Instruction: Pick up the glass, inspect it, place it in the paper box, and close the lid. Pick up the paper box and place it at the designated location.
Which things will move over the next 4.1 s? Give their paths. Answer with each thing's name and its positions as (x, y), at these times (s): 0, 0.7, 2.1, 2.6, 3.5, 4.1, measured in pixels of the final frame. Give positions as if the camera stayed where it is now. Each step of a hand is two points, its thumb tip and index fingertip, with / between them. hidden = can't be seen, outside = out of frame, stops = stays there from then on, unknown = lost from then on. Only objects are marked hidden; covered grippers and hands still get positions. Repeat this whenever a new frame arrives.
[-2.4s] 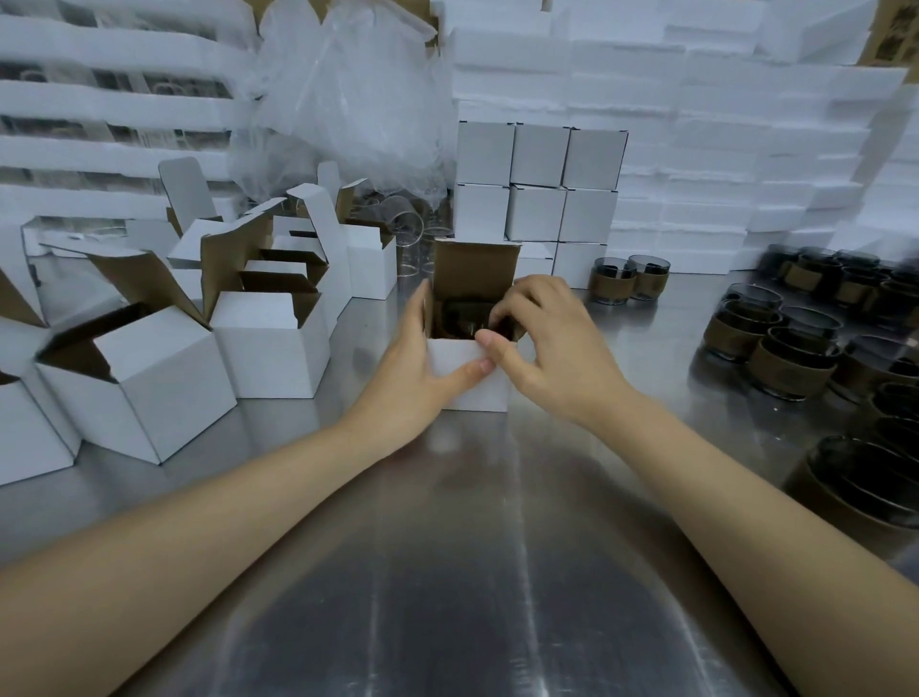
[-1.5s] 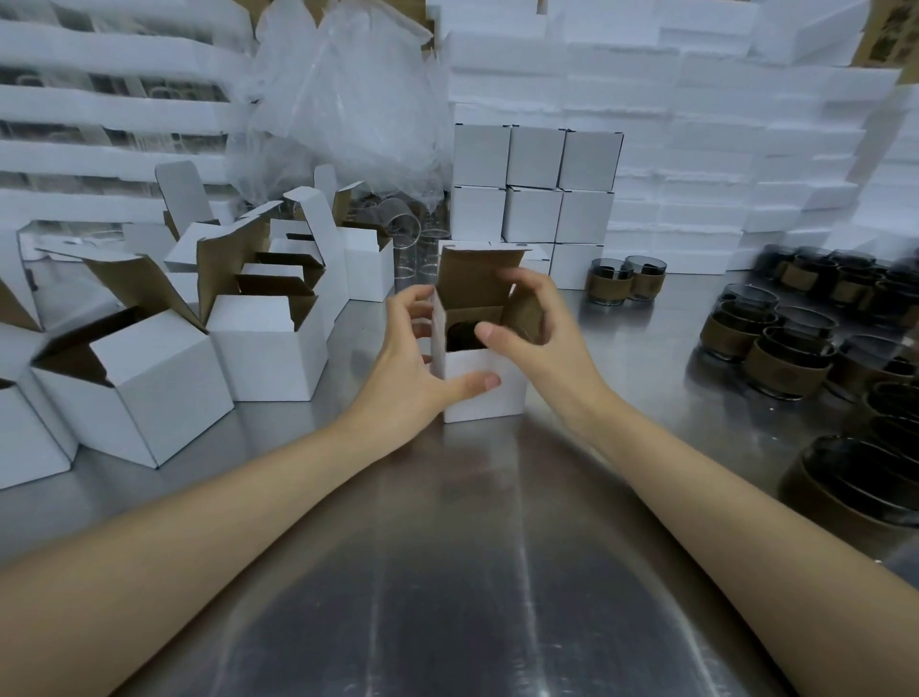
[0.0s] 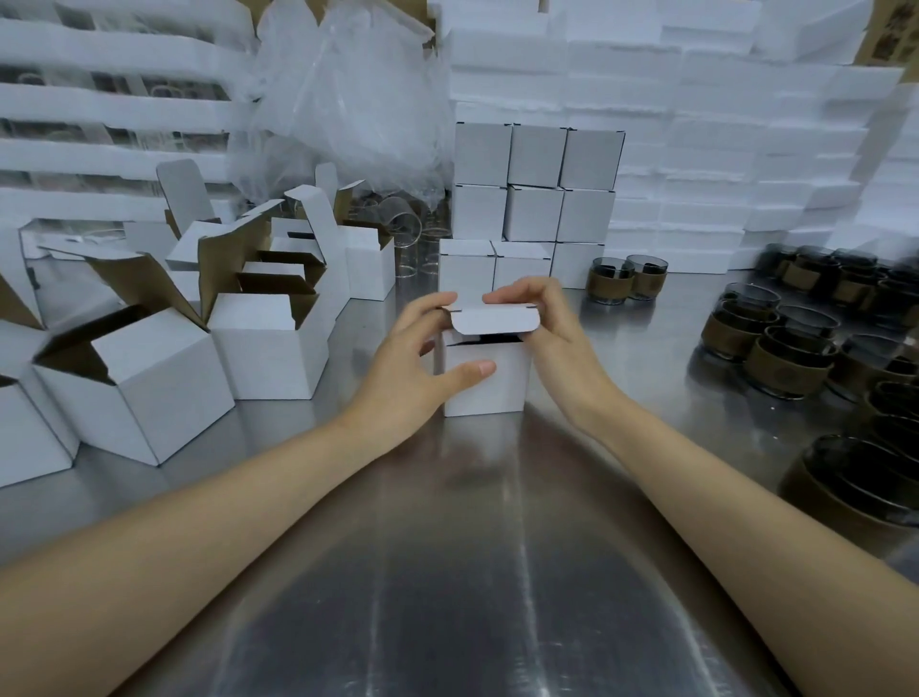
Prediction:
white paper box: (484, 365) (476, 364) (501, 309) (465, 218) (475, 218) (475, 218)
glass with brown sleeve: (853, 496) (853, 496) (853, 496) (853, 496) (853, 496) (536, 349)
left hand: (490, 362)/(481, 311) (451, 324)/(464, 307) (444, 369)/(467, 356) (440, 367)/(457, 367) (434, 360)/(451, 364) (428, 360)/(442, 327)
right hand: (512, 321)/(502, 293) (491, 322)/(475, 303) (479, 325)/(516, 278) (445, 235)/(485, 204) (607, 396)/(598, 351) (526, 361)/(527, 310)

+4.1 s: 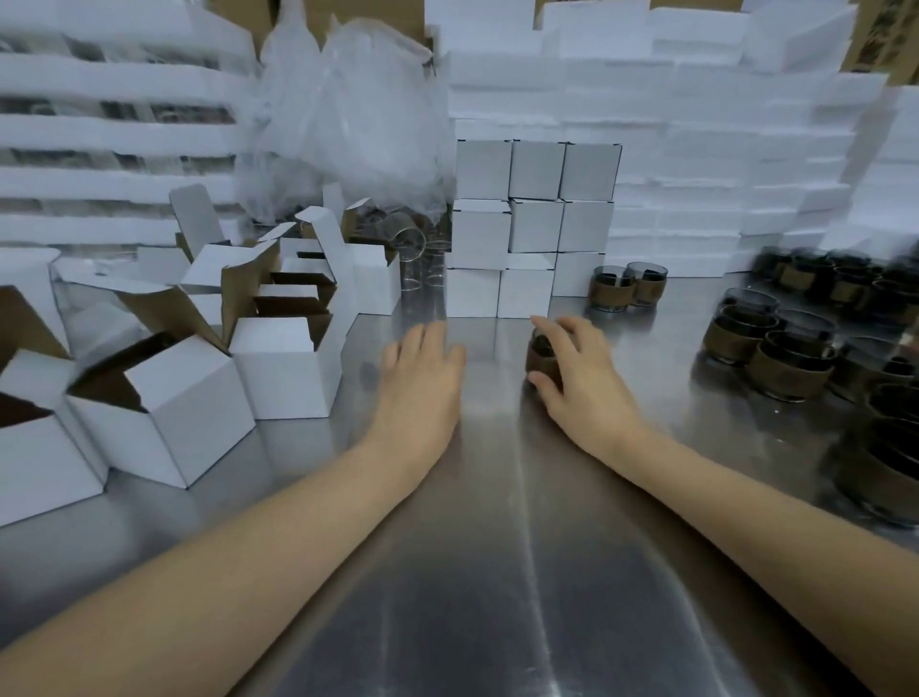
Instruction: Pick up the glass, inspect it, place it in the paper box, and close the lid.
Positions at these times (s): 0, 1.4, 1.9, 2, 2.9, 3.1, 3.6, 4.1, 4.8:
glass with brown sleeve: (547, 362) (475, 357) (475, 357) (471, 357) (467, 354) (473, 347) (477, 351) stops
left hand: (441, 374)/(453, 342) (482, 394)/(453, 325) (481, 389)/(452, 323) (478, 386)/(450, 321) (469, 384)/(455, 313) (478, 379)/(455, 288) (475, 380)/(455, 314) (477, 378)/(451, 315) (475, 382)/(451, 321)
right hand: (536, 372)/(535, 322) (495, 392)/(481, 308) (481, 392)/(482, 314) (483, 388)/(483, 318) (480, 387)/(483, 317) (485, 382)/(493, 316) (486, 384)/(495, 317) (485, 375)/(493, 307) (491, 383)/(487, 307)

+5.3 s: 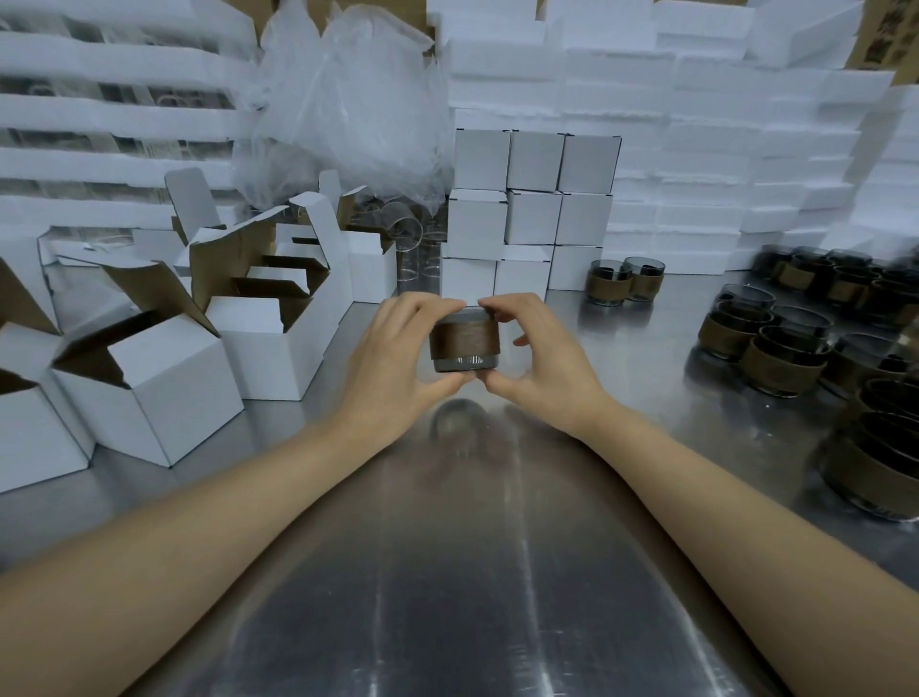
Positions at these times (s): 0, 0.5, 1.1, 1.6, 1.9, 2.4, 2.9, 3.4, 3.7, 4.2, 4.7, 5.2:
glass with brown sleeve: (465, 339) (467, 338) (467, 332) (470, 337) (474, 324) (487, 320) (484, 321) (474, 323) (473, 328) (483, 324) (501, 277) (505, 274)
white paper box: (263, 345) (263, 345) (263, 345) (263, 345) (263, 345) (263, 345) (263, 345) (263, 345) (263, 345) (354, 330) (438, 344) (479, 367)
left hand: (469, 371)/(457, 303) (483, 380)/(454, 301) (474, 385)/(449, 284) (464, 372)/(456, 302) (470, 371)/(454, 295) (475, 371)/(458, 283) (477, 356)/(461, 280) (405, 354)/(417, 285) (402, 360)/(388, 289) (403, 341)/(432, 269) (420, 340)/(454, 263) (459, 340)/(471, 282)
right hand: (478, 369)/(480, 301) (472, 380)/(484, 310) (465, 375)/(494, 311) (479, 362)/(483, 303) (472, 369)/(497, 293) (519, 296)/(476, 335) (520, 296)/(469, 337) (493, 342)/(495, 308) (489, 349)/(493, 311) (501, 328)/(493, 319) (517, 293)/(512, 279) (507, 299)/(531, 303)

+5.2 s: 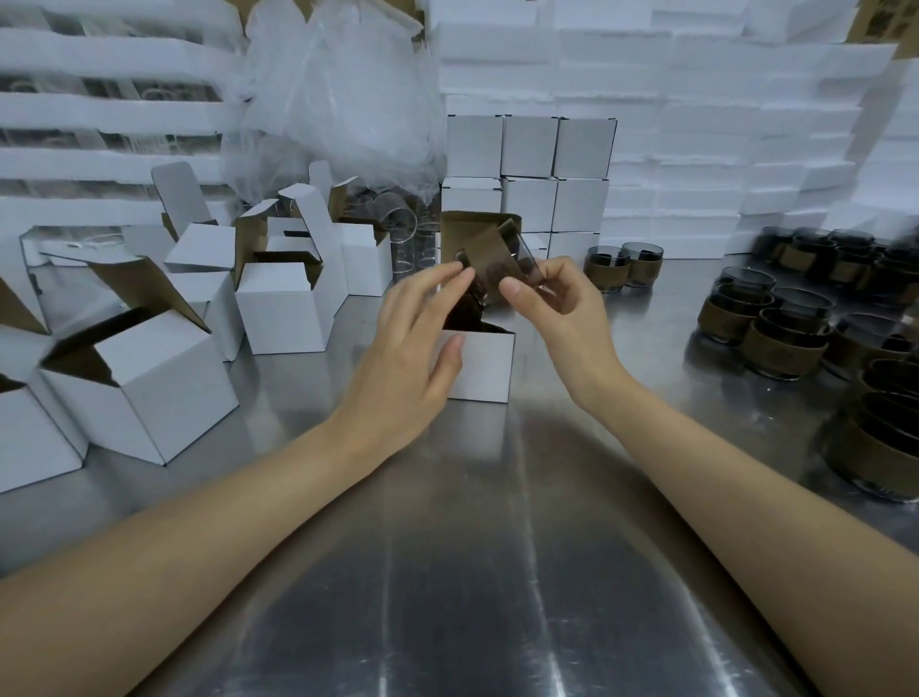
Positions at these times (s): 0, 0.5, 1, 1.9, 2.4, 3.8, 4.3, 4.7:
glass with brown sleeve: (498, 262) (480, 269) (463, 277) (483, 300) (472, 320) hidden hidden hidden
left hand: (454, 330)/(464, 270) (453, 317)/(437, 291) (457, 319)/(435, 316) (439, 316)/(444, 323) (444, 320)/(454, 307) (457, 337)/(468, 311) (453, 316)/(455, 287) (434, 314)/(455, 310)
right hand: (502, 287)/(526, 290) (489, 272)/(506, 280) (487, 285)/(498, 280) (488, 306)/(501, 286) (491, 320)/(484, 339) (503, 312)/(486, 278) (490, 298)/(471, 289) (478, 322)/(459, 301)

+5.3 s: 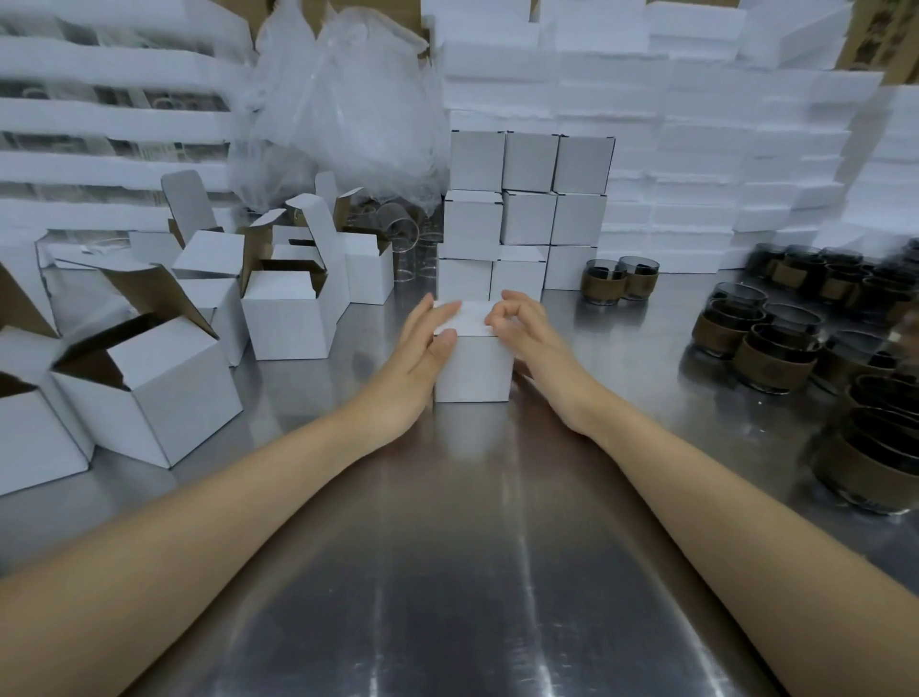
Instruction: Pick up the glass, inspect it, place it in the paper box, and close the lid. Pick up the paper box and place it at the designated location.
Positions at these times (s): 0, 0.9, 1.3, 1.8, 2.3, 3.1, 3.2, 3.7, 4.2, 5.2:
white paper box: (472, 355) (549, 240) (529, 230) stops
white paper box: (289, 313) (289, 313) (289, 313) (289, 313) (289, 313) (321, 315) (320, 314) (374, 293) (457, 322) (459, 344)
left hand: (452, 329)/(462, 301) (438, 367)/(453, 335) (450, 371)/(467, 345) (412, 347)/(414, 313) (361, 345)/(347, 313) (396, 350)/(394, 313) (391, 350)/(382, 301) (396, 351)/(403, 314) (444, 368)/(463, 332) (428, 333)/(417, 288)
right hand: (485, 324)/(482, 325) (560, 245)/(595, 224) (532, 248)/(569, 222) (538, 281)/(559, 241) (530, 354)/(521, 355) (509, 352)/(491, 315) (506, 355)/(488, 318) (502, 355)/(475, 302) (495, 338)/(479, 285) (462, 359)/(496, 322)

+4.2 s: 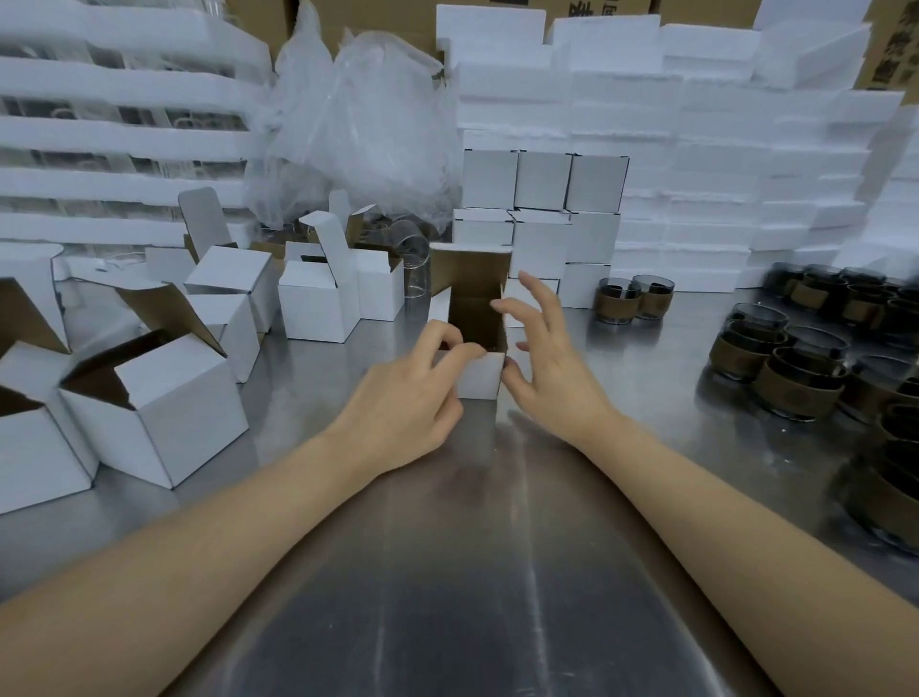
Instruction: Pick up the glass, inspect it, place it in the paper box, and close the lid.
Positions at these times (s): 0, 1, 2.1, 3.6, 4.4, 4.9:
white paper box: (468, 342) (469, 365) (467, 383) (473, 379) (472, 382) (468, 358)
glass with brown sleeve: (741, 351) (741, 351) (741, 351) (626, 350) (548, 347) (548, 347)
glass with brown sleeve: (795, 384) (795, 384) (795, 384) (679, 364) (611, 363) (611, 363)
glass with brown sleeve: (875, 389) (875, 389) (875, 389) (788, 356) (688, 337) (694, 309)
left hand: (454, 389)/(474, 352) (439, 352)/(428, 307) (487, 389)/(443, 318) (489, 391)/(448, 319) (488, 388)/(450, 316) (467, 374)/(432, 305)
right hand: (506, 359)/(491, 305) (472, 379)/(508, 341) (462, 412)/(477, 324) (606, 345)/(641, 311) (703, 322)/(687, 329) (695, 298)/(704, 298)

